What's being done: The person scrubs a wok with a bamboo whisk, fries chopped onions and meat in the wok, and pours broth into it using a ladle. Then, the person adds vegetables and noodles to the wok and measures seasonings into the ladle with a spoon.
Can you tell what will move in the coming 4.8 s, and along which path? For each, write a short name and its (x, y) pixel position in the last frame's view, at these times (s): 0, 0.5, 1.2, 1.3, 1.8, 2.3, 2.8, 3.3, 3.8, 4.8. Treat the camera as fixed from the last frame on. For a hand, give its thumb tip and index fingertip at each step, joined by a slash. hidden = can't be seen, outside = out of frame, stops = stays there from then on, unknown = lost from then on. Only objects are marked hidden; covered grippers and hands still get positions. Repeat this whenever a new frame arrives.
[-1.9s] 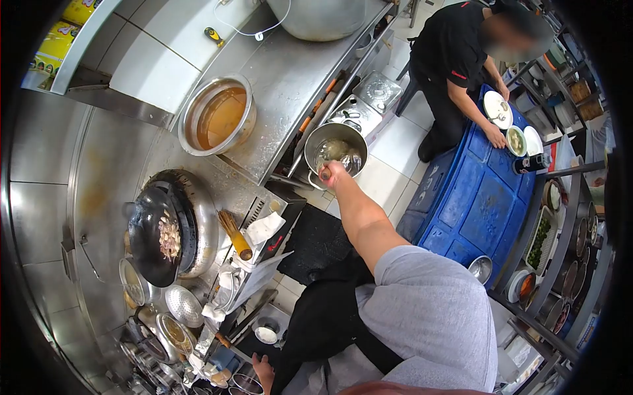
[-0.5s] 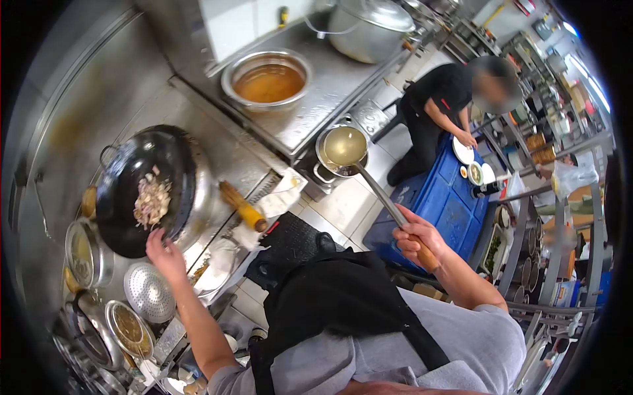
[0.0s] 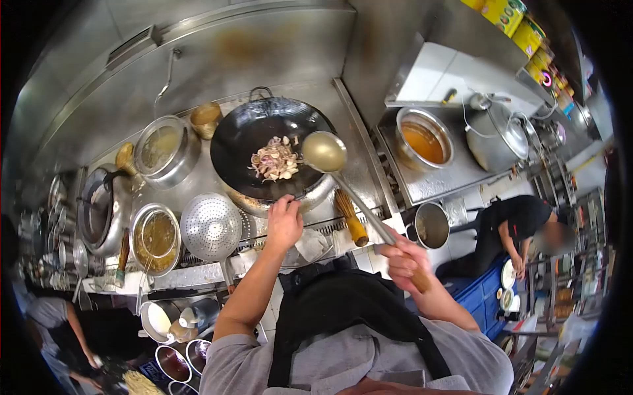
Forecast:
long steel ladle with wooden handle: (354, 196) (353, 174) (456, 256) (453, 256) (442, 236) (438, 229) (433, 230) (434, 232) (435, 231) (453, 247)
black wok: (274, 150) (274, 149) (288, 149) (287, 148) (295, 145) stops
left hand: (296, 216)/(297, 205) (305, 204)/(305, 194) (305, 196)/(303, 194) (304, 195)/(302, 191) (357, 234)/(359, 221) (297, 311)/(292, 306) (307, 300)/(303, 294) (329, 294)/(327, 285) (303, 312)/(298, 305) (336, 304)/(335, 295)
right hand: (401, 242)/(382, 225) (392, 233)/(387, 207) (443, 285)/(444, 278) (445, 278)/(445, 274) (440, 245)/(443, 248) (438, 232)/(440, 234) (430, 236)/(431, 238) (432, 238)/(434, 240) (433, 237)/(434, 240) (457, 269)/(453, 265)

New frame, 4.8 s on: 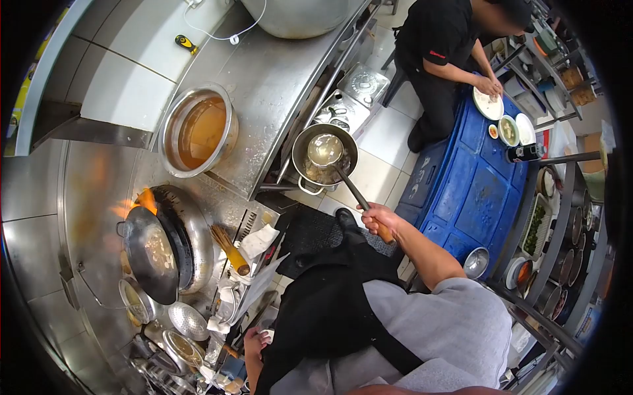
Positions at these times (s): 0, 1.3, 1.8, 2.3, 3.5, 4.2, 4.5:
long steel ladle with wooden handle: (346, 181) (148, 325) (171, 287) stops
steel bowl for vegetables and noodles: hidden hidden outside outside outside (431, 393) (455, 367)
small empty steel bowl: hidden hidden hidden outside outside outside (430, 393)
left hand: (261, 336)/(259, 326) (172, 305)/(169, 303) (177, 300)/(176, 295) (335, 329)/(348, 322) (463, 369)/(464, 365) (439, 386)/(438, 384) (455, 361)/(456, 358)
right hand: (364, 213)/(359, 208) (175, 341)/(173, 331) (240, 306)/(230, 282) (438, 355)/(446, 347) (366, 376)/(367, 372) outside outside

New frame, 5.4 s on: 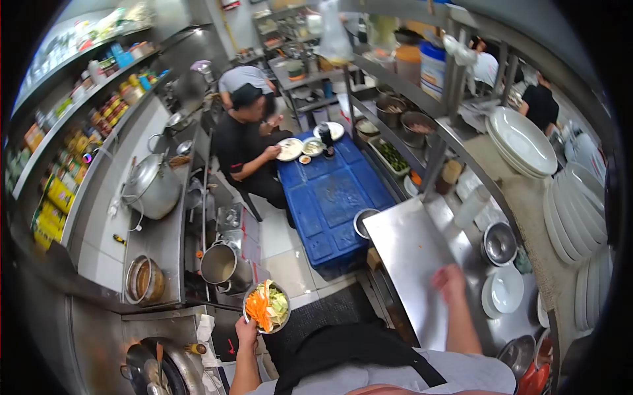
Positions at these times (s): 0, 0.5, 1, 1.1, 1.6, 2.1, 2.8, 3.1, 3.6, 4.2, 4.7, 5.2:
long steel ladle with wooden handle: (160, 367) (160, 367) (160, 367) (160, 367) (160, 367) (147, 377) (168, 362) (170, 360) (163, 360) (161, 368) (157, 367) (158, 349)
steel bowl for vegetables and noodles: (266, 307) (225, 326) (209, 330) (202, 327) (178, 343) outside outside (120, 389) outside outside outside outside
left hand: (255, 318)/(256, 315) (221, 341)/(216, 333) (213, 348)/(210, 337) (207, 344)/(203, 333) (186, 358)/(182, 349) outside outside outside/(116, 392) outside outside outside outside
right hand: (448, 266)/(443, 270) (339, 317)/(340, 313) (292, 310)/(294, 307) (277, 302)/(279, 299) (230, 301)/(230, 301) (136, 359)/(126, 358) (186, 369)/(174, 360) (187, 366)/(179, 356) (181, 362)/(178, 358) (172, 369)/(163, 365) (167, 360)/(164, 358) (173, 328)/(164, 330)

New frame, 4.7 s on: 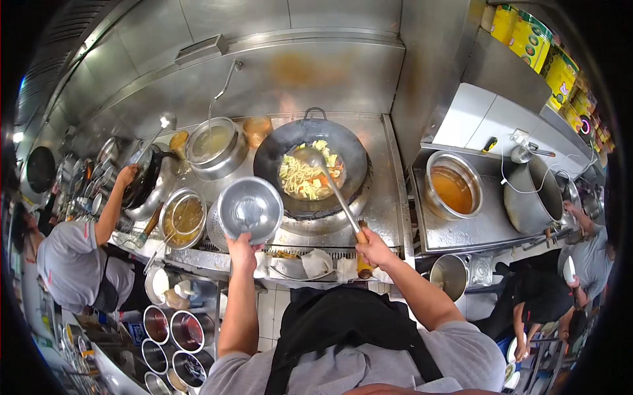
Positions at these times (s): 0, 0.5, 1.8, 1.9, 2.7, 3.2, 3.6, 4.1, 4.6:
long steel ladle with wooden handle: (335, 190) (359, 187) (177, 275) (173, 283) (178, 308) (183, 320) (194, 347) (192, 343) (196, 330)
steel bowl for vegetables and noodles: (249, 210) (219, 355) outside stops
left hand: (248, 234)/(235, 219) (232, 383)/(213, 380) outside outside outside outside outside outside outside
right hand: (358, 247)/(358, 233) (395, 240)/(393, 223) (195, 346)/(187, 340) (191, 353)/(186, 345) (190, 363)/(188, 356) (190, 370)/(188, 361) (193, 385)/(187, 374) (190, 385)/(193, 377) (201, 378)/(198, 368)

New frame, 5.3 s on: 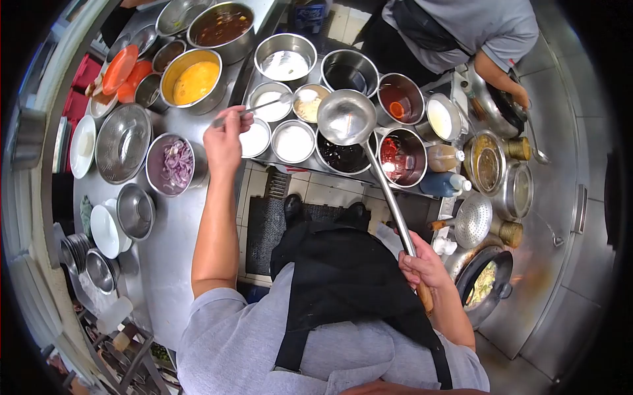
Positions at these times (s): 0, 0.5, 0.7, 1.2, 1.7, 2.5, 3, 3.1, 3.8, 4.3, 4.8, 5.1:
long steel ladle with wooden handle: (383, 183) (378, 174) (380, 172) (387, 172) (388, 178) (389, 189) (405, 187) (406, 185) (401, 187) (393, 190) (399, 188) (399, 187)
small metal spoon: (260, 107) (236, 146) (240, 144) (240, 146) (240, 146) (294, 108) (301, 106) (298, 104) (293, 110) (299, 108) (299, 111) (294, 99)
left hand: (233, 110)/(243, 108) (218, 147)/(224, 148) (220, 146)/(227, 147) (218, 153)/(227, 151) (220, 152)/(228, 150) (285, 108)/(285, 108) (283, 103)/(290, 104) (277, 103)/(284, 104) (268, 111)/(277, 111) (288, 109)/(289, 108) (283, 106)/(288, 111) (270, 98)/(278, 100)
right hand: (404, 260)/(397, 231) (400, 248)/(394, 219) (402, 246)/(396, 218) (404, 245)/(400, 217) unknown

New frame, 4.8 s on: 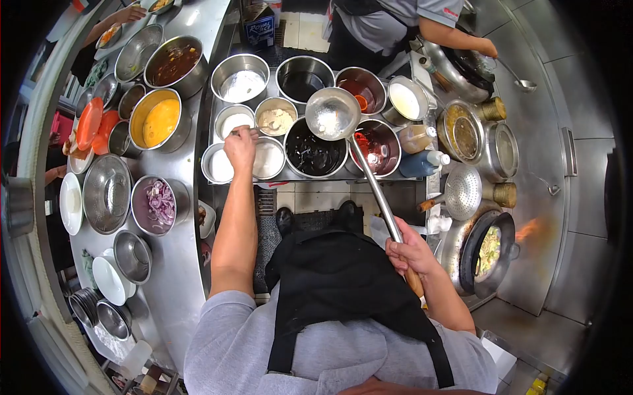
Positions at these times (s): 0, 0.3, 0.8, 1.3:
small metal spoon: (261, 127) (252, 118) (254, 117) (244, 152)
left hand: (245, 127)/(251, 130) (229, 123)/(237, 122) (226, 124)/(235, 123) (228, 145)/(235, 145)

